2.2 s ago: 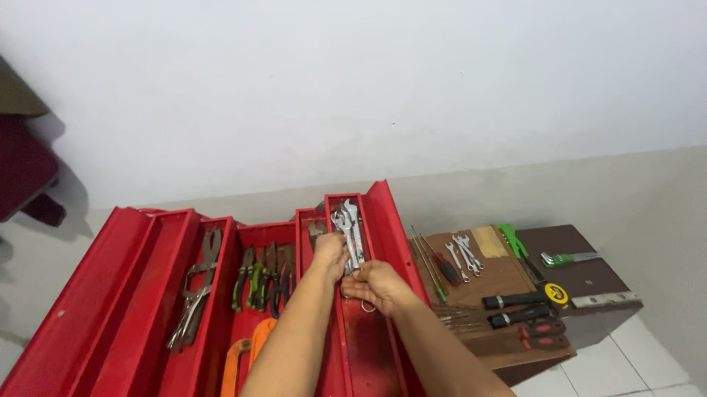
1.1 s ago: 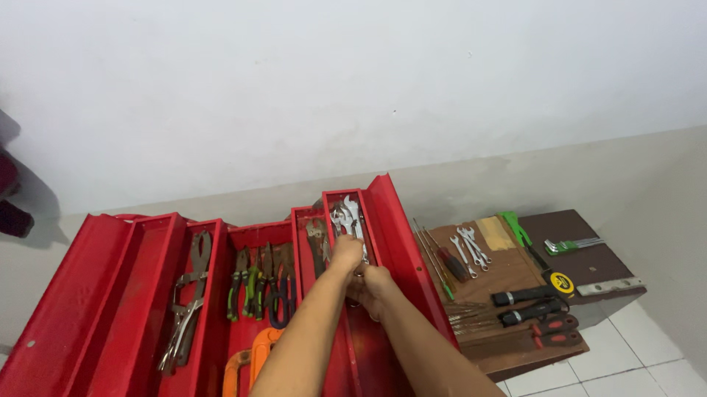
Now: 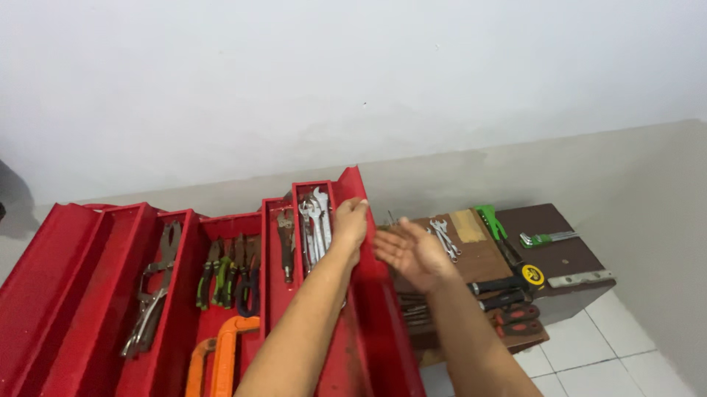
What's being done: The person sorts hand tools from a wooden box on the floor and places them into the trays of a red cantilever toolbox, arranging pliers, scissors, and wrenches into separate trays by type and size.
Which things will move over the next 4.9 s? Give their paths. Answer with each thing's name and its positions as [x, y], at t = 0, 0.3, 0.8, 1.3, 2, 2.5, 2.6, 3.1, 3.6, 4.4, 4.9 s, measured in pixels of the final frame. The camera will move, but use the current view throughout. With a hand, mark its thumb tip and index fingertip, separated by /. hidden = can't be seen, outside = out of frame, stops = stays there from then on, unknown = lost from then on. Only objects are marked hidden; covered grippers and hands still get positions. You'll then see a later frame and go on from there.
small silver combination wrench: [446, 238] [446, 238] [446, 238] [446, 238] [449, 236] [460, 231] [467, 226] [481, 205] [455, 218] [340, 246] [319, 246]
left hand: [363, 201]/[362, 199] [404, 199]/[405, 201] [441, 219]/[448, 218] [435, 229]/[441, 229] [432, 243]/[434, 243] [442, 230]/[440, 228] [446, 228]/[444, 225] [446, 215]/[446, 210] [413, 229]/[411, 216] [318, 233]/[319, 225] [319, 228]/[311, 221]
right hand: [405, 221]/[389, 226] [483, 210]/[449, 218] [520, 213]/[487, 223] [486, 226]/[465, 235] [456, 253]/[456, 250] [478, 241]/[472, 240] [486, 232]/[481, 228] [515, 204]/[501, 199] [499, 215]/[479, 203] [362, 265]/[358, 254] [319, 271]/[321, 261]

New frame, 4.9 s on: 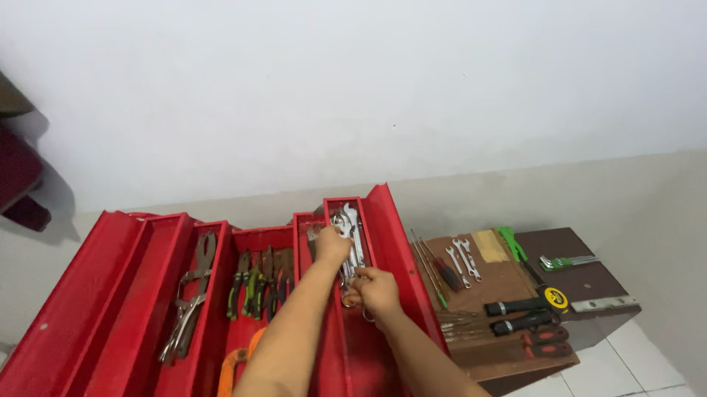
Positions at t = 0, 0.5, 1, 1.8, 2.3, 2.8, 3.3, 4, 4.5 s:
left hand: [349, 239]/[340, 233] [349, 245]/[350, 240] [351, 246]/[349, 245] [396, 231]/[392, 229] [460, 246]/[460, 248] [469, 257]/[467, 258] [464, 260]/[469, 260] [466, 265]/[469, 268] [473, 259]/[479, 268]
right hand: [352, 280]/[353, 271] [352, 281]/[356, 279] [351, 279]/[352, 278] [471, 240]/[444, 245] [559, 240]/[514, 247] [551, 247]/[514, 256] [491, 269]/[480, 269] [481, 277]/[485, 268] [481, 278]/[488, 274]

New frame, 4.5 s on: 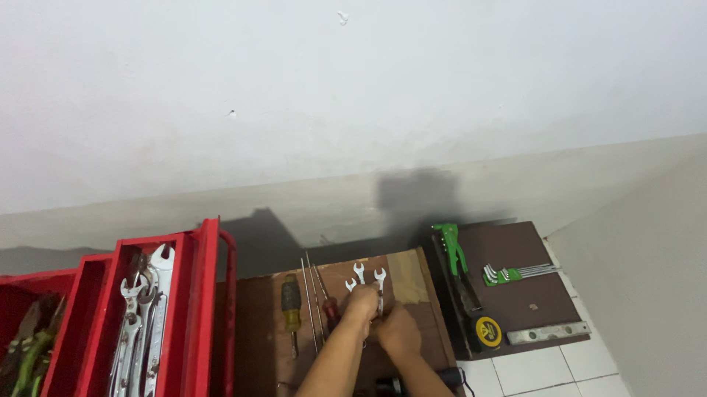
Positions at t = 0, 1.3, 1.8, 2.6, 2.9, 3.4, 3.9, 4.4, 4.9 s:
shiny silver combination wrench: [380, 296] [392, 308] [387, 366] outside outside outside [130, 370] [123, 370] [129, 368]
left hand: [376, 284]/[383, 296] [350, 305]/[355, 293] [311, 364]/[327, 333] [159, 389]/[169, 360] [113, 355]/[122, 341] [149, 336]/[150, 335] [159, 337]/[161, 326] [139, 341]/[150, 330] [151, 333]/[164, 325]
right hand: [372, 321]/[387, 312] [441, 310]/[434, 302] [473, 374]/[453, 352] outside outside outside outside outside outside

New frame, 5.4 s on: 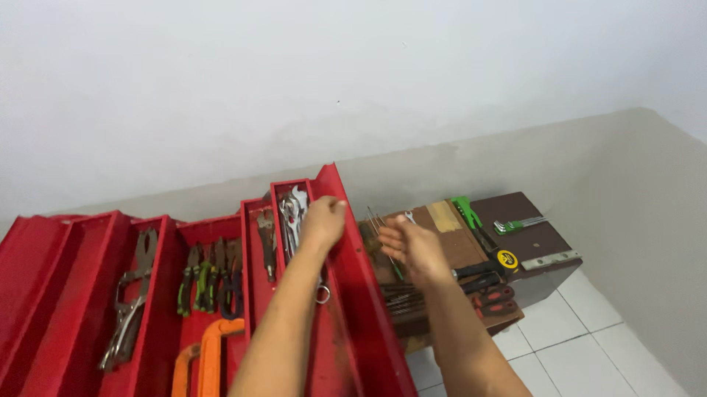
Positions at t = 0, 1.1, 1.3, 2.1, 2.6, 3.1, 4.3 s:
matte silver combination wrench: [416, 227] [416, 227] [416, 227] [416, 228] [417, 232] [445, 211] [435, 226]
left hand: [342, 204]/[337, 204] [422, 237]/[428, 234] [415, 233]/[421, 230] [398, 232]/[403, 233] [405, 236]/[410, 234] [414, 211]/[418, 207] [388, 236]/[392, 224]
right hand: [402, 217]/[389, 222] [505, 222]/[473, 231] [489, 221]/[461, 230] [422, 247]/[424, 242] [429, 243]/[426, 246] [470, 213]/[462, 213] [482, 222]/[464, 216]

